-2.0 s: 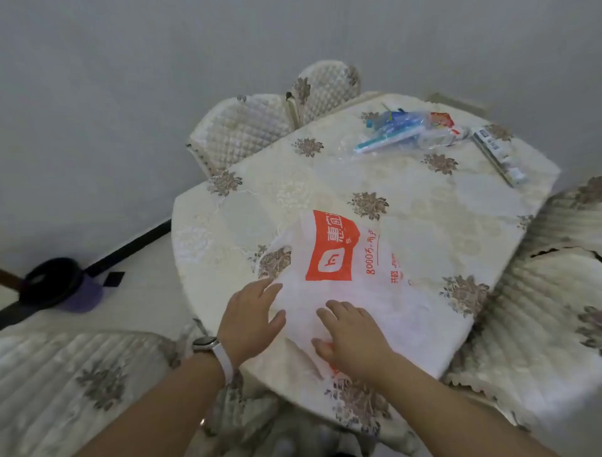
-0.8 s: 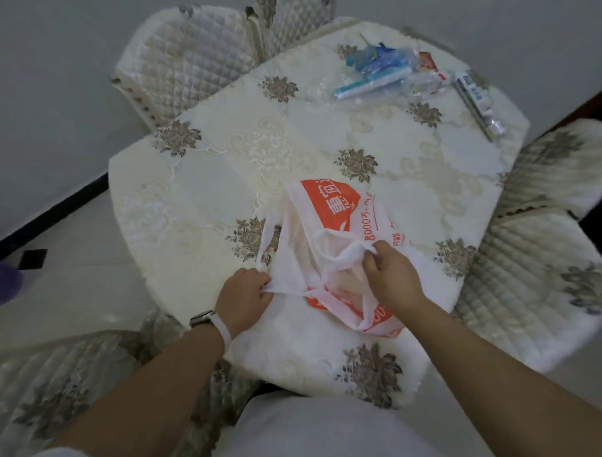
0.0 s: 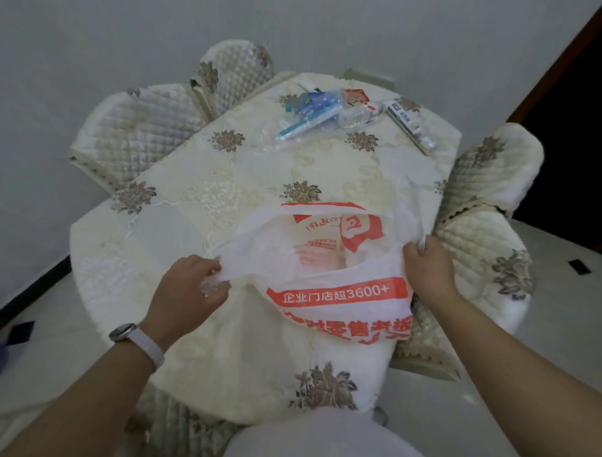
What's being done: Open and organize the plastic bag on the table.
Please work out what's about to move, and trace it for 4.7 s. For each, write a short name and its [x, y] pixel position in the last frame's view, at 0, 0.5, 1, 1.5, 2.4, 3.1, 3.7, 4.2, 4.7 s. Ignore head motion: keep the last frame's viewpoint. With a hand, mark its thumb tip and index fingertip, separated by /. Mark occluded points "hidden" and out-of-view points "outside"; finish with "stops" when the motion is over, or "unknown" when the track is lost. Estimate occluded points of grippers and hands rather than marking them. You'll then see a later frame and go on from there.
white plastic bag with red print: [325, 264] [334, 274] [317, 250] [321, 271] [315, 311] [319, 305] [321, 314] [312, 305] [310, 304]
left hand: [224, 285]/[215, 272] [346, 319]/[336, 276] [341, 289]/[326, 293] [319, 309]/[306, 311] [312, 278]/[310, 277] [273, 300]/[268, 281] [275, 286]/[269, 259] [262, 256]/[258, 258] [251, 254]/[243, 256]
right hand: [412, 244]/[417, 259] [421, 261]/[417, 268] [356, 307]/[349, 269] [372, 274]/[388, 276] [337, 278]/[333, 273] [365, 279]/[355, 258] [367, 280]/[372, 259] [371, 264]/[378, 265] [373, 253]/[380, 250]

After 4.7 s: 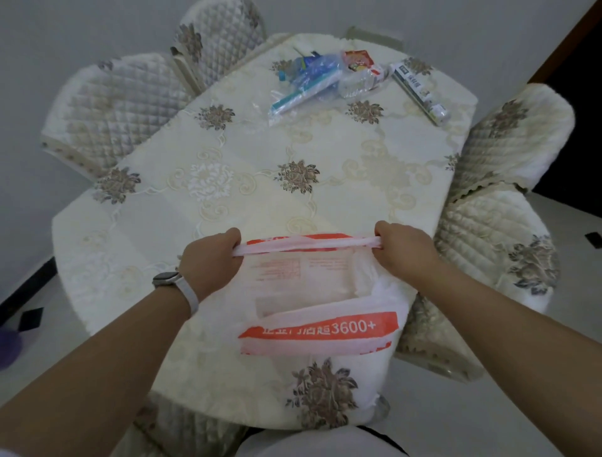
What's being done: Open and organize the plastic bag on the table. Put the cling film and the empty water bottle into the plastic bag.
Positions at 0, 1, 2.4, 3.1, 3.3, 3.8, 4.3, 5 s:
white plastic bag with red print: [310, 292] [303, 281] [311, 287] [406, 124] stops
left hand: [239, 249]/[230, 251] [260, 334]/[268, 329] [304, 369]/[294, 331] [533, 383]/[524, 347] outside outside outside outside
right hand: [375, 243]/[383, 240] [369, 343]/[355, 325] [387, 348]/[388, 323] outside outside outside outside outside

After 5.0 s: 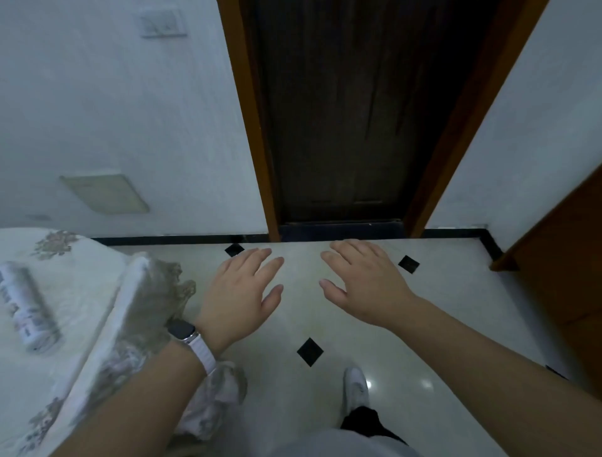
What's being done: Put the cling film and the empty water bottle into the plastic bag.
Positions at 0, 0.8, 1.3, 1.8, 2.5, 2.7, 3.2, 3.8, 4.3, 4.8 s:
cling film roll: [25, 303] [25, 303] [25, 303] [25, 303] [25, 303] [25, 303] [31, 304] [3, 285] [11, 257] [113, 217]
empty clear water bottle: outside outside outside outside outside outside outside outside outside [46, 266]
left hand: [278, 288]/[274, 263] [222, 183]/[209, 173] [139, 150]/[126, 145] [75, 166]/[59, 164] [13, 237]/outside [4, 264]/outside [49, 288]/[30, 304] [9, 276]/outside [14, 255]/[3, 256] [103, 219]/[104, 223]
right hand: [324, 279]/[327, 258] [251, 170]/[247, 164] [165, 138]/[164, 136] [99, 141]/[93, 141] [0, 179]/outside outside outside outside outside [58, 247]/[34, 268]

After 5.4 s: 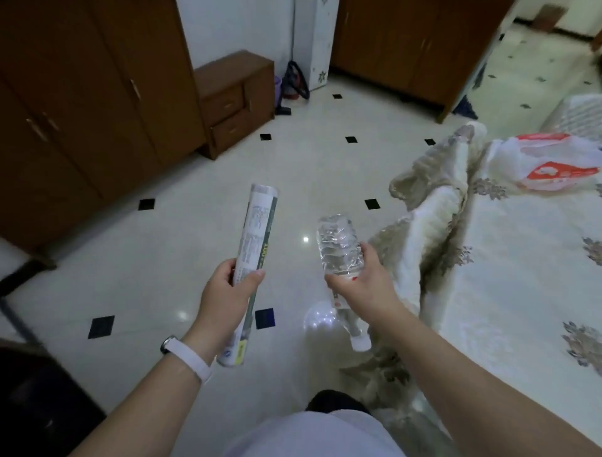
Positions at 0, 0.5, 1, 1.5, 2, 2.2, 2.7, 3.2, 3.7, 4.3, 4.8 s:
cling film roll: [247, 275] [200, 210] [204, 136] [218, 86] [270, 65] [296, 50] [352, 51] [403, 46] [454, 56] [518, 79] [575, 92]
empty clear water bottle: [345, 278] [277, 206] [279, 136] [270, 85] [313, 84] [338, 66] [382, 67] [419, 56] [468, 79] [518, 94] [532, 99]
left hand: [261, 267]/[254, 260] [210, 203]/[206, 202] [212, 130]/[208, 129] [222, 79]/[222, 81] [275, 61]/[274, 61] [303, 45]/[301, 47] [357, 47]/[356, 48] [408, 41]/[408, 44] [458, 53]/[460, 54] [520, 77]/[522, 80] [574, 90]/[579, 96]
right hand: [329, 276]/[349, 244] [264, 202]/[277, 183] [269, 132]/[281, 117] [262, 83]/[274, 72] [306, 78]/[319, 76] [331, 62]/[344, 58] [376, 59]/[392, 61] [416, 49]/[431, 51] [467, 69]/[481, 78] [522, 87]/[536, 94] [540, 96]/[547, 103]

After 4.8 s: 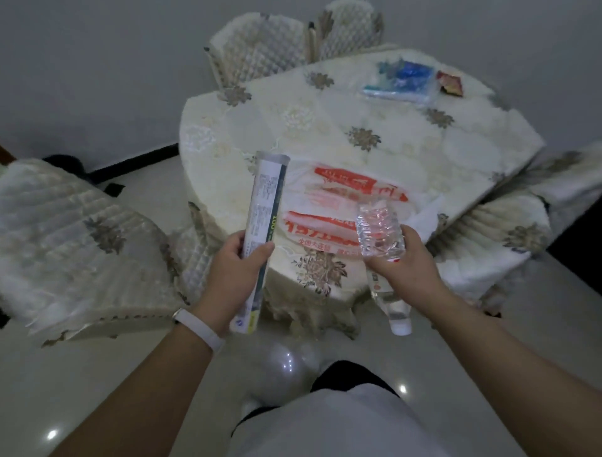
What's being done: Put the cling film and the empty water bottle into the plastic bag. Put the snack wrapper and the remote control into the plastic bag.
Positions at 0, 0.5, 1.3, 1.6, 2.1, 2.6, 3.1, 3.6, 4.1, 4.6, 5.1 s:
cling film roll: [259, 243] [334, 131] [324, 165] [341, 176] [337, 198] [319, 227] [323, 213] [323, 207] [323, 207] [323, 207] hidden
empty clear water bottle: [385, 259] [402, 176] [361, 195] [358, 213] [377, 215] [383, 222] [378, 213] [380, 210] [380, 210] [380, 210] hidden
left hand: [270, 242]/[265, 233] [340, 138]/[333, 135] [331, 169]/[326, 168] [338, 190]/[337, 178] [331, 208]/[330, 198] [321, 226]/[314, 222] [320, 220]/[326, 205] [332, 204]/[338, 194] [396, 227]/[398, 216] [586, 331]/[598, 309] outside
right hand: [366, 257]/[386, 227] [391, 168]/[418, 153] [364, 207]/[367, 173] [359, 219]/[366, 197] [369, 197]/[373, 190] [376, 200]/[389, 200] [379, 196]/[389, 194] [380, 203]/[391, 200] [434, 234]/[443, 238] outside outside

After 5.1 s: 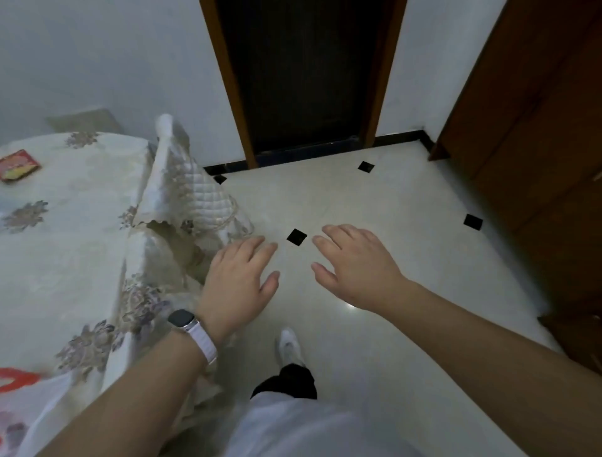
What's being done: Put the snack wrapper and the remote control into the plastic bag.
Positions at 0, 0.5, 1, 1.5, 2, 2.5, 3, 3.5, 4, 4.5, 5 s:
left hand: [274, 274]/[269, 250] [269, 151]/[266, 139] [290, 92]/[286, 82] [278, 50]/[271, 46] [224, 31]/[217, 25] [158, 40]/[148, 37] [87, 38]/[75, 42] [38, 68]/[25, 71] outside outside outside
right hand: [319, 264]/[324, 243] [297, 137]/[304, 131] [317, 80]/[319, 77] [300, 39]/[299, 45] [237, 19]/[232, 17] [169, 24]/[164, 26] [101, 29]/[93, 33] [47, 52]/[38, 58] outside outside outside

